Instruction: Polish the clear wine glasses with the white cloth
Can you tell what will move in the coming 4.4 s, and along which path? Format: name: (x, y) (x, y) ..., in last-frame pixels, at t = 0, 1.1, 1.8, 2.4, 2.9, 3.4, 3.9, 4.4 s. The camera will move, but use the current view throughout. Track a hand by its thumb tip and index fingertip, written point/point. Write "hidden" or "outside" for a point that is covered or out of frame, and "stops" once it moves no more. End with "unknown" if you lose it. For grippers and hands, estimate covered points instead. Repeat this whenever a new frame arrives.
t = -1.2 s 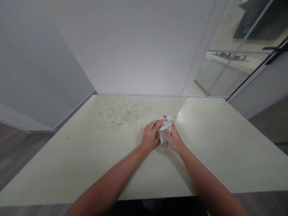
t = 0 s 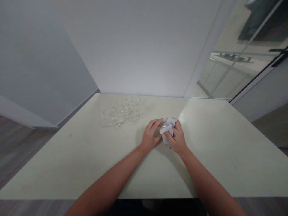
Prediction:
clear wine glass: (161, 128) (163, 129) (168, 135) (165, 131) (162, 133) (164, 132) (168, 136) (167, 136)
left hand: (163, 133)/(163, 120) (167, 137)/(161, 119) (176, 157)/(170, 124) (164, 138)/(164, 122) (157, 129)/(161, 120) (166, 135)/(156, 117) (165, 134)/(167, 123) (165, 133)/(167, 123)
right hand: (164, 131)/(161, 129) (162, 134)/(166, 121) (174, 123)/(177, 121) (160, 134)/(168, 119) (157, 135)/(162, 123) (165, 128)/(162, 124) (167, 129)/(168, 120) (168, 127)/(167, 123)

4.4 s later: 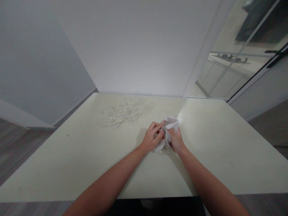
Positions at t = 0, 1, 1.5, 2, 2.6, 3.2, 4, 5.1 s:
left hand: (164, 132)/(166, 122) (168, 139)/(166, 122) (170, 142)/(168, 123) (164, 137)/(163, 122) (164, 136)/(163, 123) (167, 140)/(162, 121) (169, 143)/(163, 120) (168, 143)/(166, 121)
right hand: (167, 126)/(166, 123) (168, 127)/(168, 122) (168, 125)/(171, 123) (162, 129)/(166, 121) (169, 125)/(165, 127) (168, 127)/(166, 121) (160, 132)/(167, 121) (166, 130)/(166, 124)

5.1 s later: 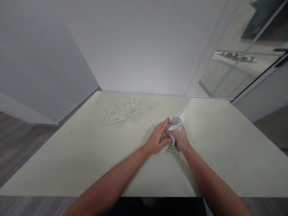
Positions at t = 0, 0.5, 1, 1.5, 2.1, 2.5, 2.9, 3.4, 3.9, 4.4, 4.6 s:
clear wine glass: (172, 133) (173, 134) (170, 130) (167, 130) (162, 128) (157, 130) (165, 129) (165, 129) (162, 130) stops
white cloth: (175, 128) (175, 128) (173, 128) (169, 130) (165, 131) (162, 134) (168, 133) (168, 131) (186, 130) (168, 134) (169, 133)
left hand: (172, 142)/(170, 121) (172, 143)/(168, 120) (172, 142)/(167, 119) (167, 137)/(165, 121) (162, 130)/(160, 123) (150, 123)/(158, 123) (161, 129)/(165, 119) (162, 133)/(165, 122) (170, 139)/(161, 120) (168, 137)/(167, 123) (168, 137)/(168, 122)
right hand: (169, 130)/(170, 123) (172, 128)/(168, 123) (166, 132)/(170, 122) (161, 137)/(165, 124) (162, 137)/(160, 130) (160, 135)/(158, 135) (160, 134)/(161, 129) (162, 135)/(162, 133) (175, 139)/(170, 127) (162, 138)/(169, 117) (163, 137)/(169, 116)

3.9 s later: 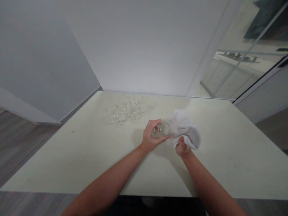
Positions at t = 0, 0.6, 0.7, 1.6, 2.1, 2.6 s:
white cloth: (184, 130) (167, 134) (168, 133) (170, 143) (167, 142) (166, 141)
left hand: (169, 138)/(160, 120) (167, 136)/(167, 123) (168, 137)/(167, 122) (164, 142)/(156, 121) (167, 144)/(161, 125) (167, 143)/(161, 125)
right hand: (174, 139)/(169, 127) (161, 138)/(168, 117) (162, 137)/(168, 116) (164, 141)/(162, 125) (160, 141)/(162, 127) (160, 141)/(162, 127)

